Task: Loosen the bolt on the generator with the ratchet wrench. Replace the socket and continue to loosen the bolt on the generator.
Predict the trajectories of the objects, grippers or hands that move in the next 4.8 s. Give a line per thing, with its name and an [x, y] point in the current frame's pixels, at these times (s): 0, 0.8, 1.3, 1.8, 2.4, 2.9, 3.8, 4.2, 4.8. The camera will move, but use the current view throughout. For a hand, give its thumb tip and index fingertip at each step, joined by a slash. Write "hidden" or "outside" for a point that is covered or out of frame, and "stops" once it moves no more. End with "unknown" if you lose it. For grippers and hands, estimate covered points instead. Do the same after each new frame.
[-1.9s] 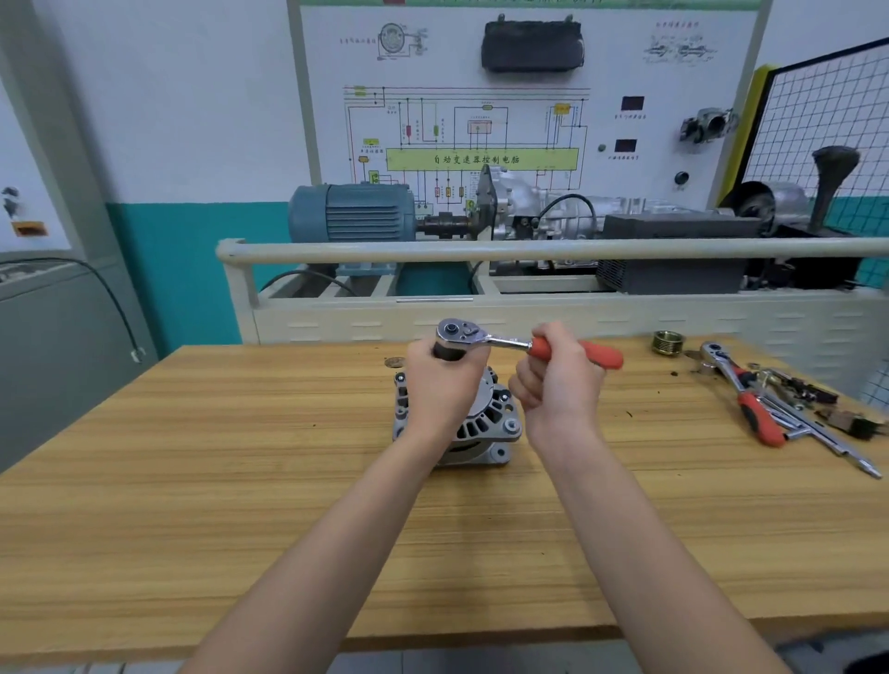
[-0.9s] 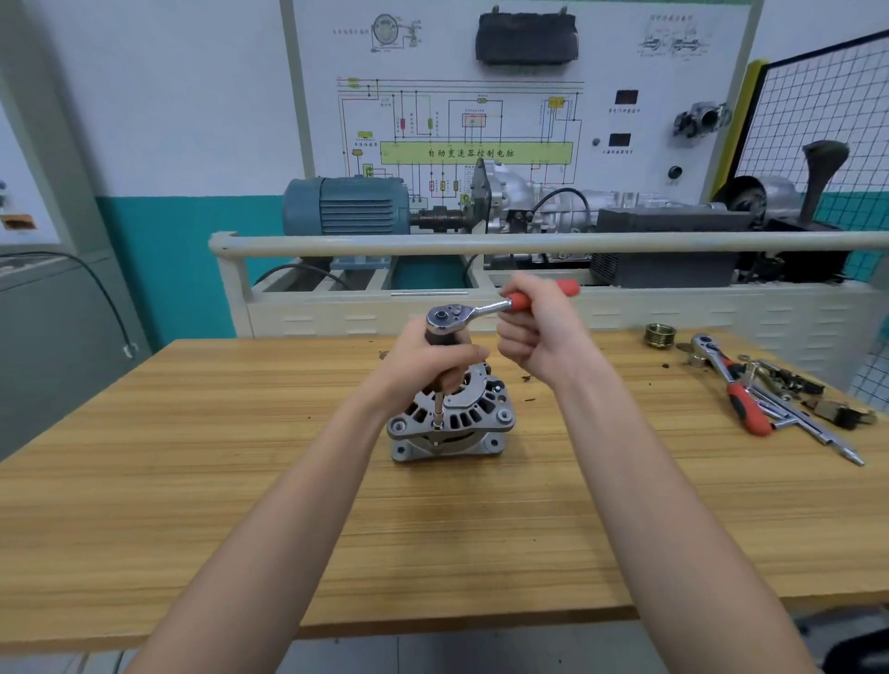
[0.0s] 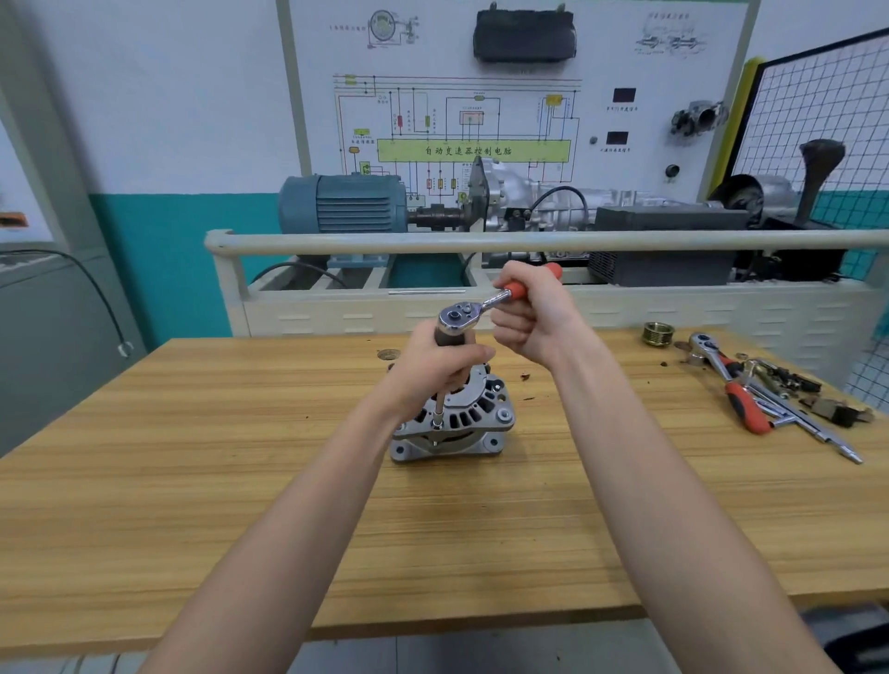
red-handled ratchet wrench with socket extension: [486, 303] [484, 306] [493, 320] [497, 325] [492, 294] [361, 224] [296, 330] [273, 340] [282, 366]
long steel bolt: hidden hidden hidden hidden hidden hidden [453, 424] [469, 432] [535, 454]
left hand: [489, 354]/[461, 363] [482, 353]/[462, 363] [483, 357]/[465, 376] [482, 343]/[464, 354] [473, 299]/[463, 312] [385, 240]/[364, 268] [325, 333]/[323, 350] [296, 345]/[296, 353] [308, 375]/[300, 388]
right hand: [495, 285]/[528, 295] [492, 288]/[527, 295] [513, 308]/[545, 323] [517, 314]/[545, 331] [507, 278]/[513, 323] [432, 400]/[417, 404] [450, 421]/[436, 421] [474, 438]/[459, 439] [538, 457]/[535, 453]

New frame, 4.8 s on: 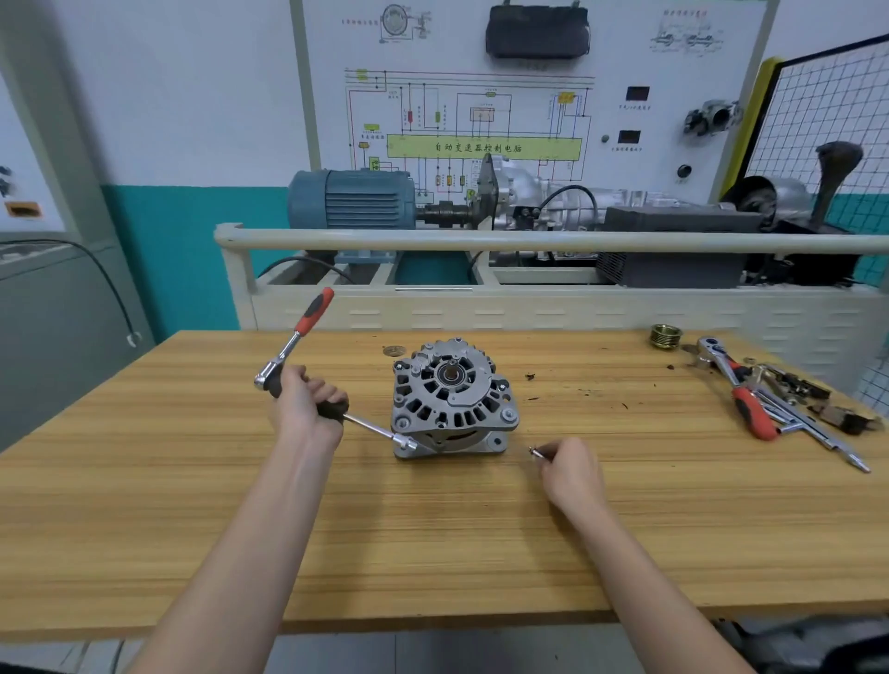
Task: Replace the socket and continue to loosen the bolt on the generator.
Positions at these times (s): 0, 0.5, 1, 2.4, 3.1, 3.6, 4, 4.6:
red-handled ratchet wrench with socket extension: [288, 361] [344, 369] [362, 365] [506, 276] [570, 305] [565, 314] [542, 284] [559, 293]
long steel bolt: [538, 454] [548, 440] hidden hidden [566, 452] stops
left hand: [313, 370]/[305, 383] [368, 376]/[363, 389] [383, 370]/[378, 383] [496, 290]/[497, 308] [553, 322]/[544, 335] [548, 318]/[541, 332] [549, 329]/[530, 336] [555, 333]/[538, 346]
right hand: [541, 457]/[537, 453] [543, 438]/[552, 428] [474, 349]/[460, 337] [496, 353]/[471, 368] [605, 299]/[586, 266] [617, 305]/[593, 306] [579, 245]/[565, 258] [601, 259]/[582, 269]

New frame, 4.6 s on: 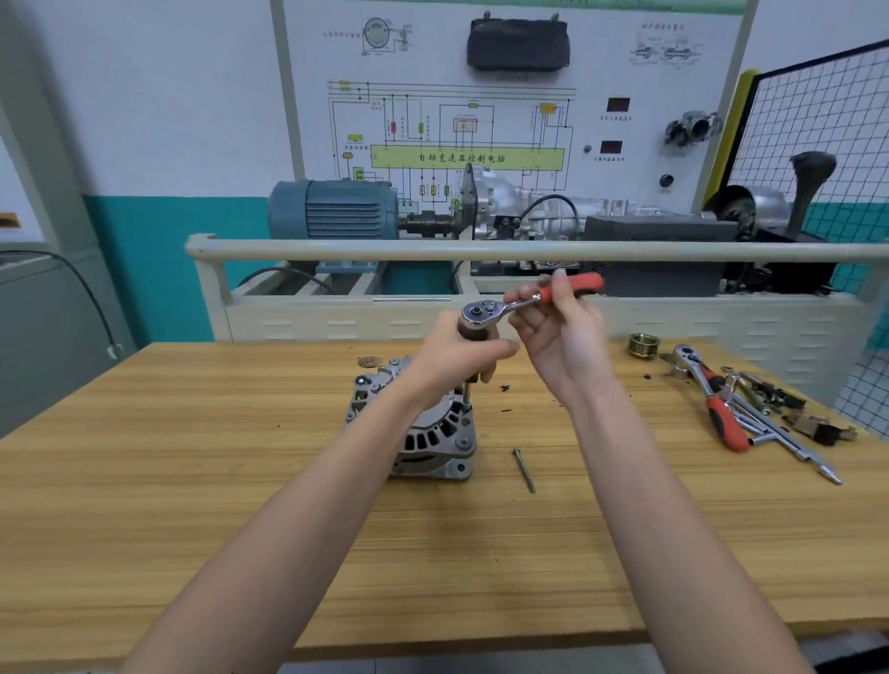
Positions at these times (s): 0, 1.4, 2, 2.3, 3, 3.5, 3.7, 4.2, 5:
red-handled ratchet wrench with socket extension: [513, 306] [522, 329] [516, 324] [514, 319] [512, 335] [502, 297] [508, 308] [516, 314] [514, 327]
left hand: [511, 347]/[491, 360] [507, 339]/[490, 347] [494, 331]/[481, 337] [504, 344]/[486, 351] [489, 331]/[479, 339] [514, 347]/[483, 353] [495, 344]/[481, 347] [504, 347]/[490, 357] [502, 342]/[484, 350]
right hand: [554, 271]/[534, 281] [554, 319]/[565, 352] [544, 313]/[556, 341] [541, 301]/[558, 332] [546, 325]/[554, 356] [508, 268]/[542, 290] [523, 280]/[545, 303] [538, 291]/[556, 320] [542, 312]/[552, 339]

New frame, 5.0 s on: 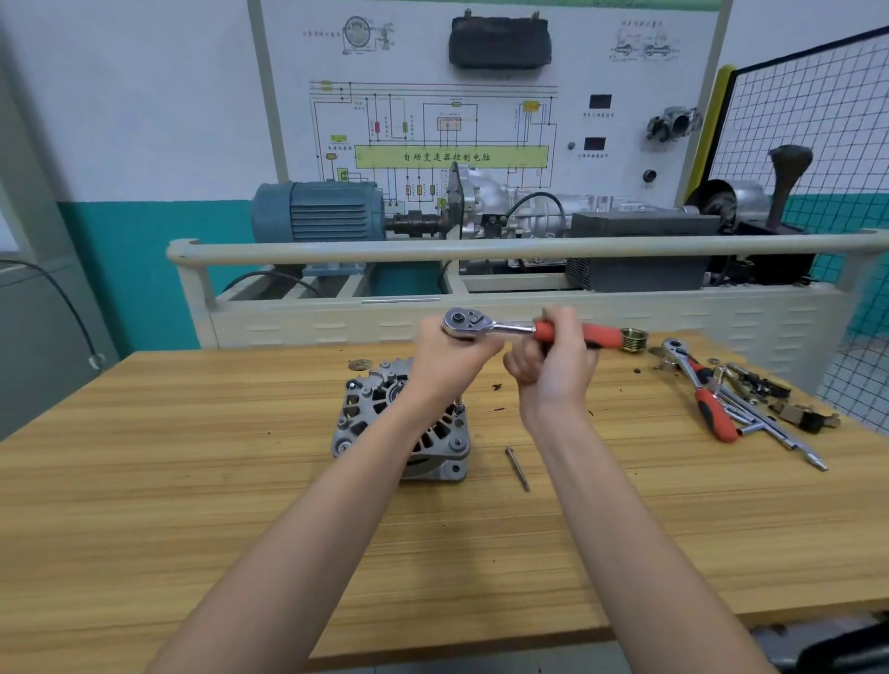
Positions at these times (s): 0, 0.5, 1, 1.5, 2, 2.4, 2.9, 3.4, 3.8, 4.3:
red-handled ratchet wrench with socket extension: [506, 327] [506, 316] [505, 308] [511, 333] [492, 298] [504, 333] [491, 300] [503, 329] [498, 304] [501, 320]
right hand: [533, 311]/[544, 337] [528, 295]/[543, 318] [523, 282]/[548, 308] [541, 325]/[547, 350] [499, 268]/[533, 290] [535, 324]/[544, 353] [499, 271]/[534, 292] [532, 312]/[542, 340] [506, 274]/[537, 295] [527, 298]/[545, 324]

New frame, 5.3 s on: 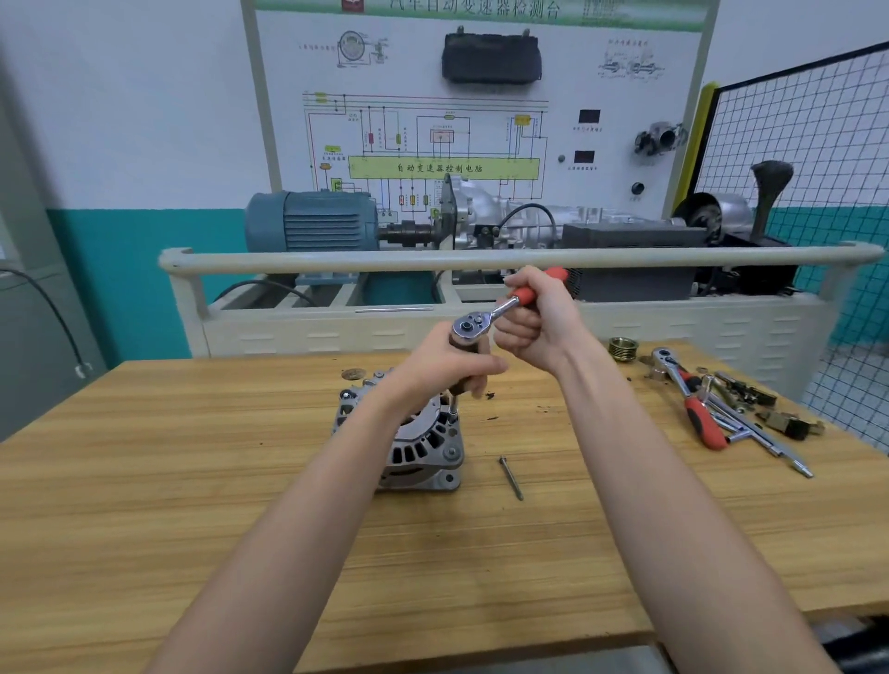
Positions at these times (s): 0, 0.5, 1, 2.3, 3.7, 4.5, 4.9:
red-handled ratchet wrench with socket extension: [497, 311] [495, 342] [489, 321] [489, 316] [497, 327] [492, 314] [499, 334]
left hand: [502, 365]/[479, 373] [478, 348]/[466, 353] [478, 350]/[463, 355] [495, 364]/[468, 375] [484, 357]/[469, 363] [491, 360]/[469, 370] [474, 344]/[466, 352]
right hand: [503, 283]/[539, 306] [522, 330]/[536, 357] [508, 299]/[532, 321] [498, 285]/[531, 306] [521, 308]/[543, 334] [508, 290]/[537, 313] [524, 320]/[535, 344]

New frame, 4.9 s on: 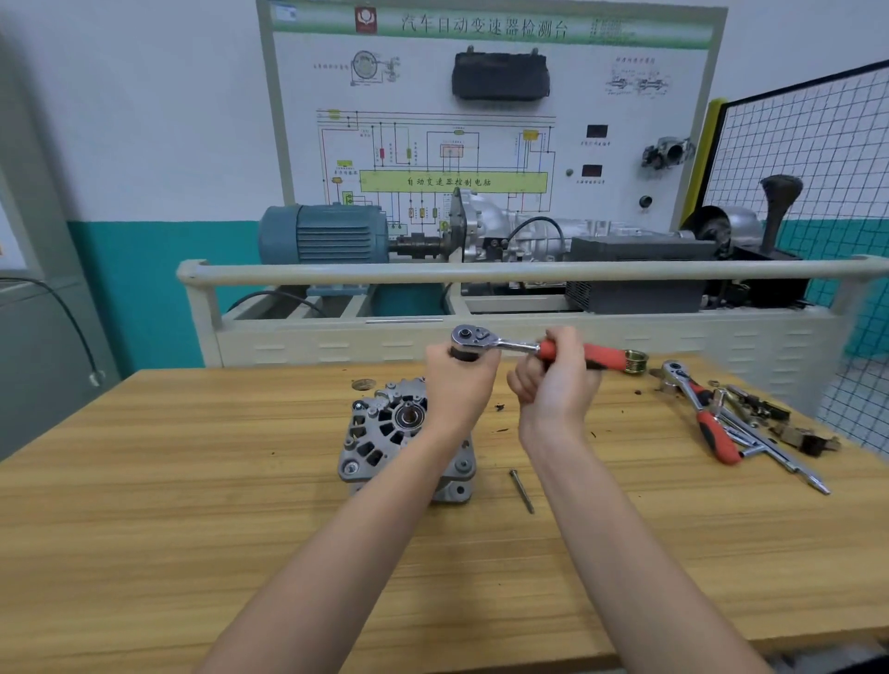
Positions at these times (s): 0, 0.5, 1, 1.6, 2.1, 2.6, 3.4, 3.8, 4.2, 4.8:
red-handled ratchet wrench with socket extension: [511, 346] [503, 320] [514, 344] [508, 360] [505, 324] [511, 333] [509, 327] [511, 337] [511, 330] [511, 350]
left hand: [486, 355]/[479, 363] [506, 370]/[483, 377] [494, 360]/[486, 369] [484, 355]/[474, 363] [498, 369]/[481, 371] [496, 368]/[486, 382] [500, 367]/[489, 377] [491, 359]/[480, 363] [503, 370]/[495, 380] [489, 354]/[478, 362]
right hand: [537, 332]/[548, 356] [507, 292]/[543, 312] [539, 328]/[555, 356] [536, 350]/[547, 380] [514, 299]/[545, 318] [531, 312]/[556, 333] [526, 304]/[553, 326] [532, 321]/[548, 343] [526, 308]/[549, 328] [537, 339]/[549, 366]

